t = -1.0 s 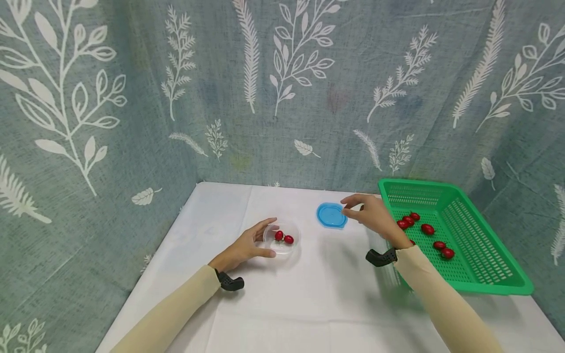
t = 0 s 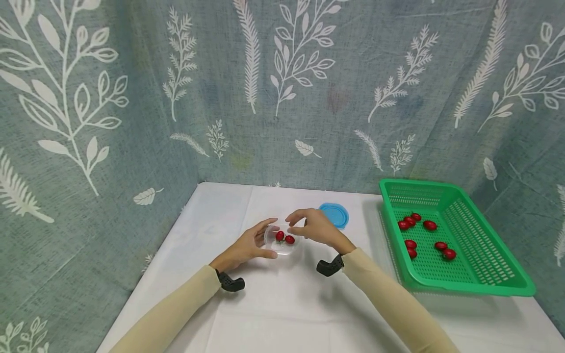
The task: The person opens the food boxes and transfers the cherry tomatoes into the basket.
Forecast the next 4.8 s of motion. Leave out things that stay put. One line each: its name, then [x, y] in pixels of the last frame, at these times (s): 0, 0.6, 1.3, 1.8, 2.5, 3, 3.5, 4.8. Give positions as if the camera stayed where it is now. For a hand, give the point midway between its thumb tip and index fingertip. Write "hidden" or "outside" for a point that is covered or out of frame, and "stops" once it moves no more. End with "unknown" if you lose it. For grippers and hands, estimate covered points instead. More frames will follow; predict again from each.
red cherry tomato: [280, 235] [280, 235] [280, 240] [279, 238] [278, 233] [289, 227] [301, 218] [354, 206]
right hand: [277, 226] [267, 230] [268, 242] [267, 242] [267, 236] [276, 230] [288, 220] [340, 208]

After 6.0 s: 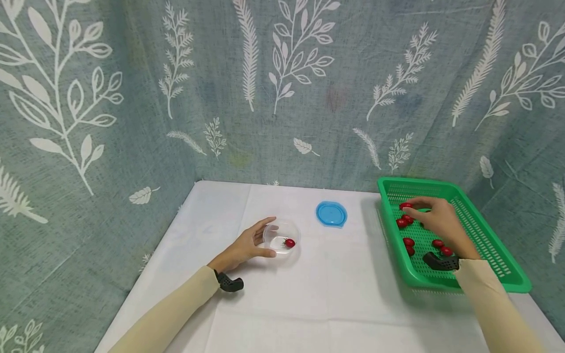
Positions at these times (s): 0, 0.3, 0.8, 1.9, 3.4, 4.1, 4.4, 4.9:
red cherry tomato: [405, 206] [415, 210] [424, 216] [427, 239] stops
right hand: [392, 207] [401, 210] [409, 215] [412, 216] [329, 213] [290, 225] [279, 232] [275, 238]

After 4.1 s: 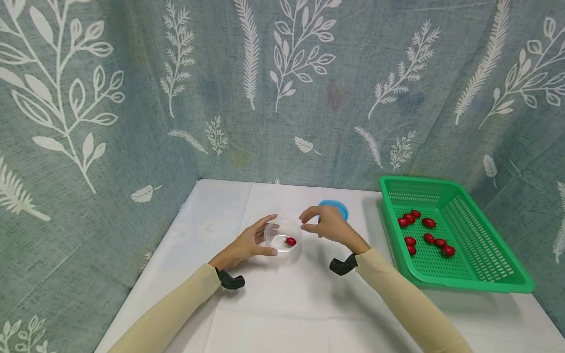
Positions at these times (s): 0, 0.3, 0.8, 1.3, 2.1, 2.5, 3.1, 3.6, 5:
red cherry tomato with green stem: [290, 241] [290, 241] [290, 241] [289, 240] [286, 237] [286, 234] [292, 228] [309, 217] [370, 207]
right hand: [291, 224] [280, 230] [276, 237] [276, 240] [274, 240] [273, 237] [280, 232] [295, 221] [357, 210]

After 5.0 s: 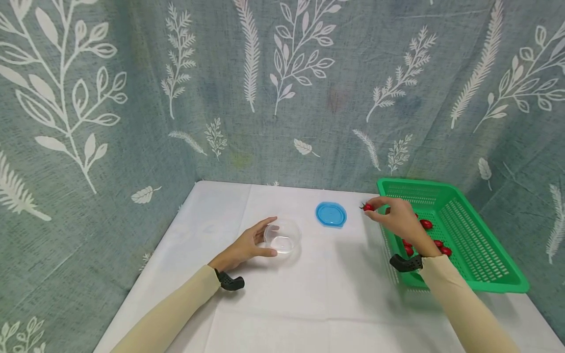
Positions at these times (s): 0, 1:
red cherry tomato with green stem: [368, 208] [407, 216]
right hand: [355, 211] [394, 216]

